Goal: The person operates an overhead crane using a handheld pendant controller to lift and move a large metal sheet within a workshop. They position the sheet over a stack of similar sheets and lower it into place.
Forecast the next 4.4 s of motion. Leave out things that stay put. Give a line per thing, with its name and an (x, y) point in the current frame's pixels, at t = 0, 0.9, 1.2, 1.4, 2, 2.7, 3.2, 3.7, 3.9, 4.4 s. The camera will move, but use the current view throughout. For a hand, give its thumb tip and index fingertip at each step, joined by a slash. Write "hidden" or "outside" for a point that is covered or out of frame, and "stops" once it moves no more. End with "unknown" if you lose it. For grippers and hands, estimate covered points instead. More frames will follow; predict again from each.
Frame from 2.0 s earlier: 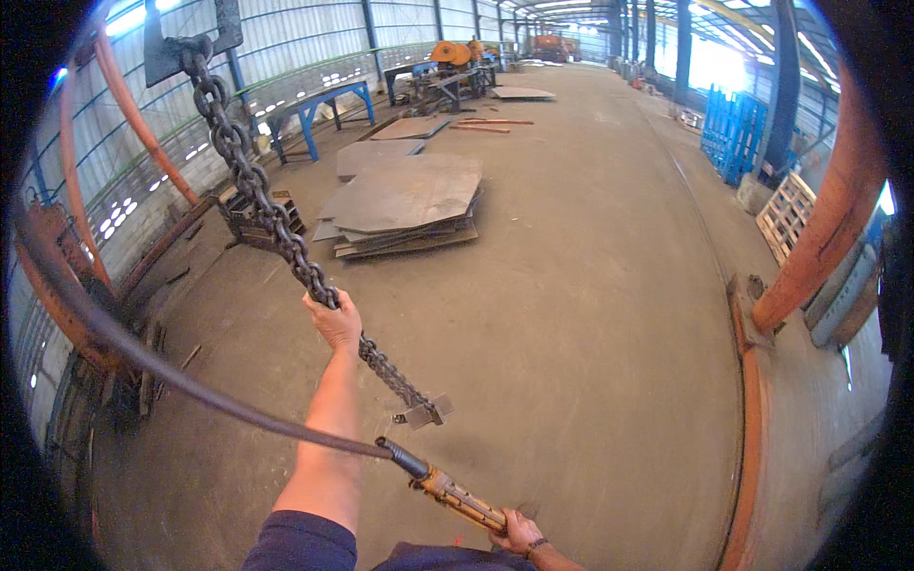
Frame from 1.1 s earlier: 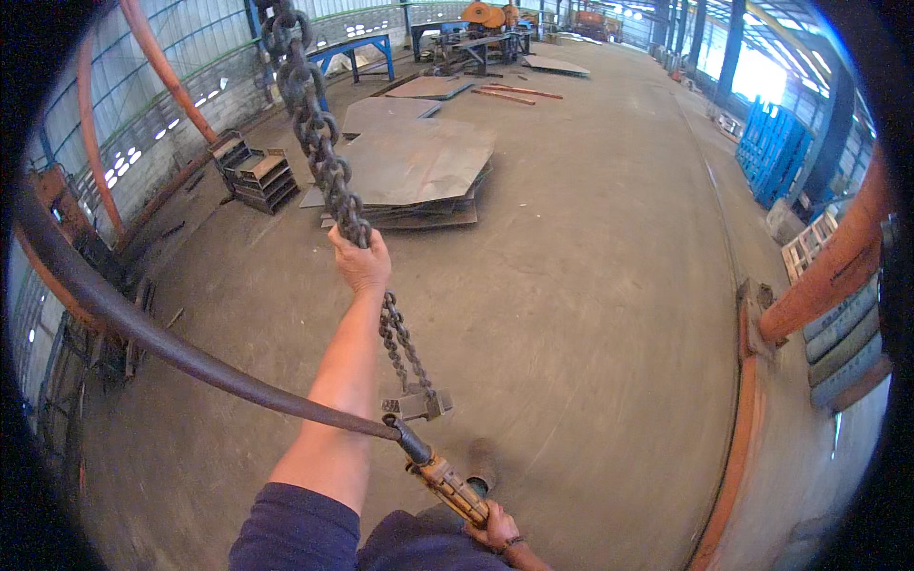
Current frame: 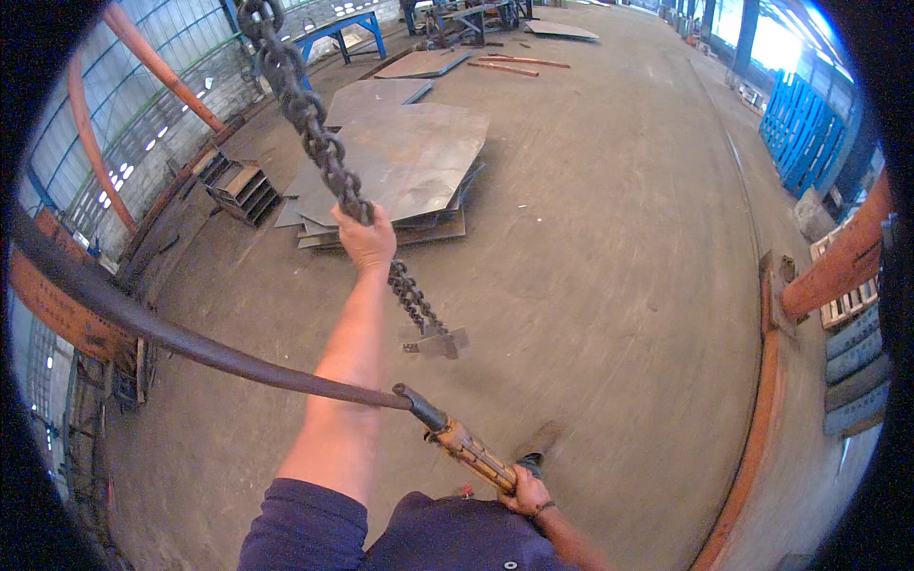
lifting chain with plate clamps: (360, 211) (348, 225) (385, 221) (412, 225) (461, 190) (392, 181) (394, 171) (452, 166) (485, 164) (528, 140)
yellow crane pendant controller: (477, 457) (481, 466) (477, 470) (476, 472) (445, 479) (445, 410) (430, 408) (505, 361) (512, 343) (532, 303)
left hand: (372, 204)/(345, 199) (362, 211)/(336, 205) (392, 211)/(364, 202) (408, 220)/(374, 208) (446, 184)/(415, 165) (402, 166)/(382, 161) (403, 157)/(380, 147) (457, 148)/(431, 133) (483, 146)/(463, 131) (530, 122)/(511, 111)
right hand: (498, 496)/(513, 467) (490, 514)/(511, 483) (489, 511)/(514, 482) (495, 511)/(517, 485) (457, 518)/(486, 497) (461, 464)/(484, 438) (444, 468)/(465, 446) (518, 421)/(538, 396) (516, 411)/(540, 387) (529, 377)/(550, 360)

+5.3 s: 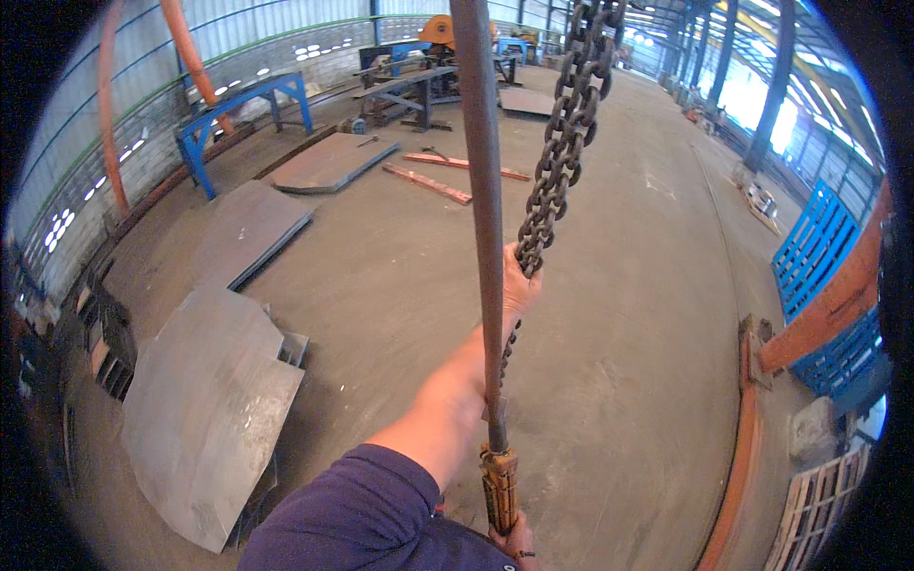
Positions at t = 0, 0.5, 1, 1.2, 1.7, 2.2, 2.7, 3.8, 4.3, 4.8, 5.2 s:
lifting chain with plate clamps: (528, 261) (614, 263) (650, 282) (655, 241) stops
yellow crane pendant controller: (500, 490) (538, 443) (552, 395) (542, 377) (540, 347) (553, 327) (561, 273) stops
left hand: (538, 265)/(519, 243) (610, 261)/(596, 237) (628, 292)/(612, 249) (476, 366)/(467, 351) (315, 480)/(311, 484) (421, 327)/(414, 327) (350, 344)/(347, 350) (370, 180)/(365, 185) (373, 181)/(369, 186) (398, 112)/(395, 116) (398, 128)/(390, 132)
right hand: (489, 529)/(515, 510) (519, 500)/(540, 493) (522, 470)/(546, 466) (518, 453)/(541, 446) (523, 411)/(540, 400) (531, 370)/(550, 373) (462, 285)/(469, 286) (457, 226)/(462, 231) (446, 142)/(450, 143) (446, 146)/(448, 151) (460, 121)/(462, 124)

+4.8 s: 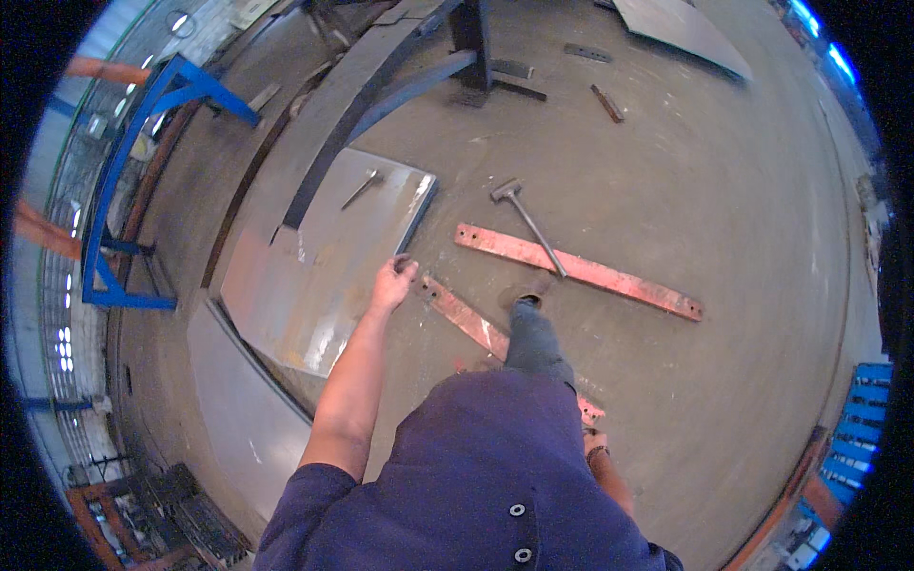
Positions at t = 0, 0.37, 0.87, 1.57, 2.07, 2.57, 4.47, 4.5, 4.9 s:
left hand: (416, 268)/(406, 262) (427, 285)/(406, 283) (480, 170)/(460, 160) (439, 130)/(426, 130) (424, 190)/(415, 191) (428, 136)/(425, 140) (528, 286)/(534, 287) (527, 290)/(533, 291) (560, 303)/(563, 299)
right hand: (581, 428)/(583, 430) (627, 284)/(629, 282) (606, 383)/(613, 388) (646, 255)/(646, 258) (604, 311)/(604, 318) (593, 193)/(596, 205) (341, 264)/(343, 260) (341, 269)/(342, 265) (357, 321)/(354, 321)

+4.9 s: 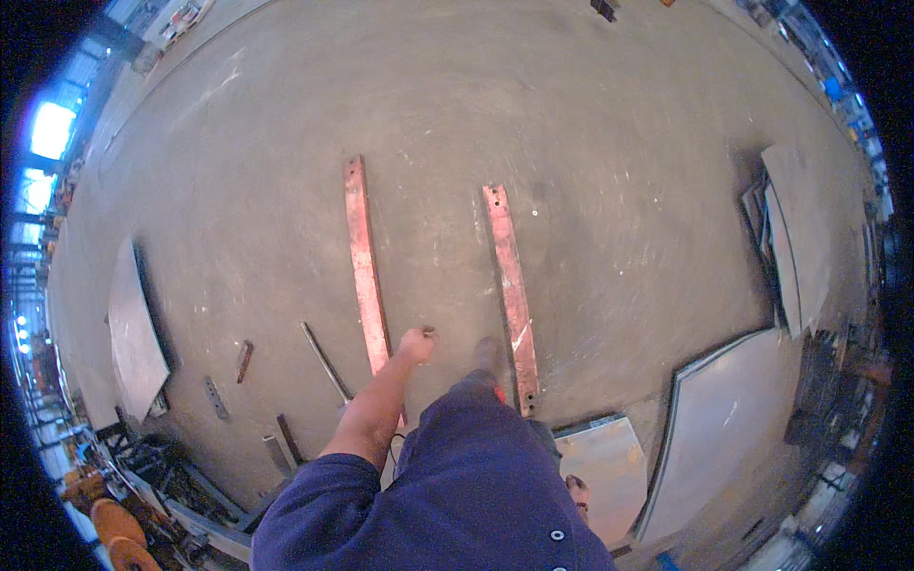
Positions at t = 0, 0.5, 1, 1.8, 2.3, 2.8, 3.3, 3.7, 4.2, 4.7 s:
left hand: (438, 340)/(432, 334) (438, 359)/(434, 353) (440, 280)/(436, 277) (404, 286)/(400, 291) (462, 271)/(451, 273) (484, 118)/(480, 114) (494, 43)/(490, 44) (519, 48)/(515, 48) (542, 20)/(533, 21) outside
right hand: (571, 475)/(572, 474) (601, 460)/(601, 459) (573, 425)/(572, 429) (605, 275)/(605, 278) (621, 242)/(619, 243) (612, 103)/(594, 96) outside outside outside outside

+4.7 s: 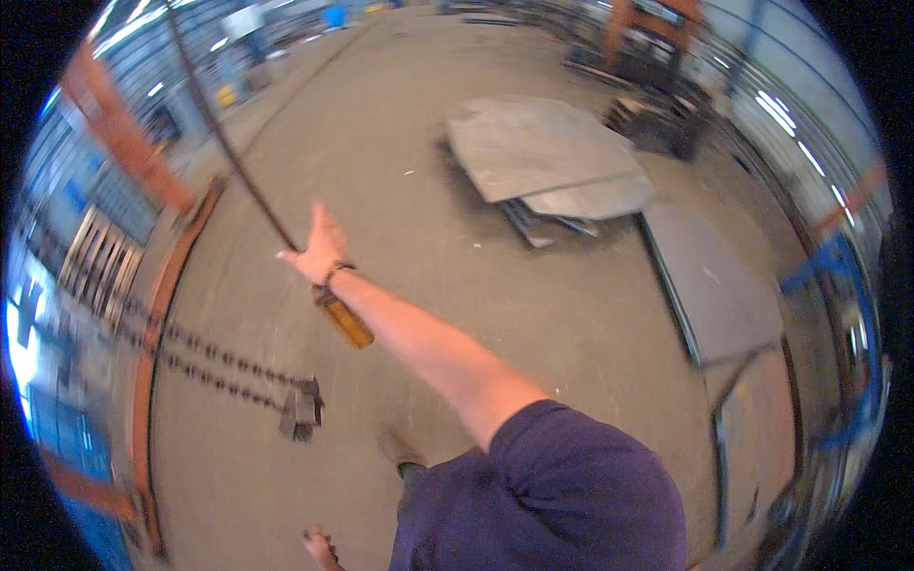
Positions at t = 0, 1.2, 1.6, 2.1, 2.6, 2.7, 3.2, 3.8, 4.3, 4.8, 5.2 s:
lifting chain with plate clamps: (171, 345) (171, 345) (171, 345) (171, 345) (171, 345) (156, 287) (124, 316) (143, 291) (160, 269) stops
yellow crane pendant controller: (344, 317) (388, 402) (414, 395) (442, 354) (448, 308) (446, 306) (443, 309) stops
left hand: (315, 529)/(311, 533) (373, 385)/(375, 374) (340, 347)/(345, 338) (428, 321)/(434, 299) (301, 245)/(258, 235) (197, 234)/(144, 247) (139, 276)/(127, 282) (159, 250)/(157, 257) (178, 236)/(176, 237) stops
right hand: (288, 259)/(316, 213) (391, 431)/(415, 389) (430, 418)/(414, 403) (467, 342)/(407, 356) (470, 308)/(428, 319) (465, 306)/(426, 318) (456, 345)/(457, 308) (517, 302)/(463, 313) (506, 316)/(458, 316) (444, 339)/(441, 324) (439, 337)/(452, 323)

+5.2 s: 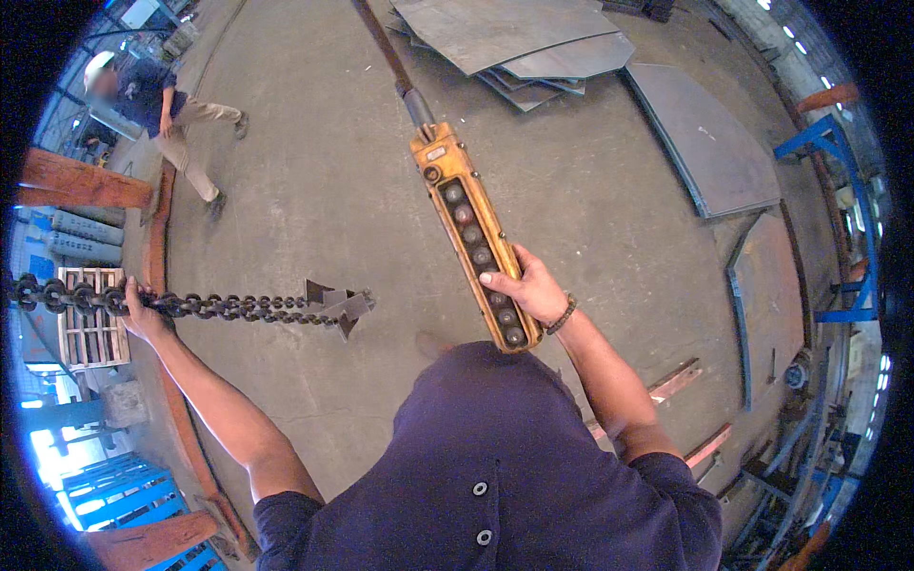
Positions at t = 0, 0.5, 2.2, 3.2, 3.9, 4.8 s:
lifting chain with plate clamps: (137, 301) (140, 294) hidden (563, 71) (627, 43) outside
yellow crane pendant controller: (476, 240) (479, 225) (644, 204) (713, 180) (721, 180) (761, 154)
left hand: (130, 279)/(134, 283) (143, 272)/(132, 277) (358, 99)/(314, 113) (596, 33)/(583, 32) (660, 32)/(650, 31) (713, 55)/(704, 47)
right hand: (484, 277)/(489, 249) (492, 269)/(501, 236) (638, 252)/(653, 233) (707, 209)/(723, 203) (717, 208)/(731, 202) (755, 183)/(756, 181)

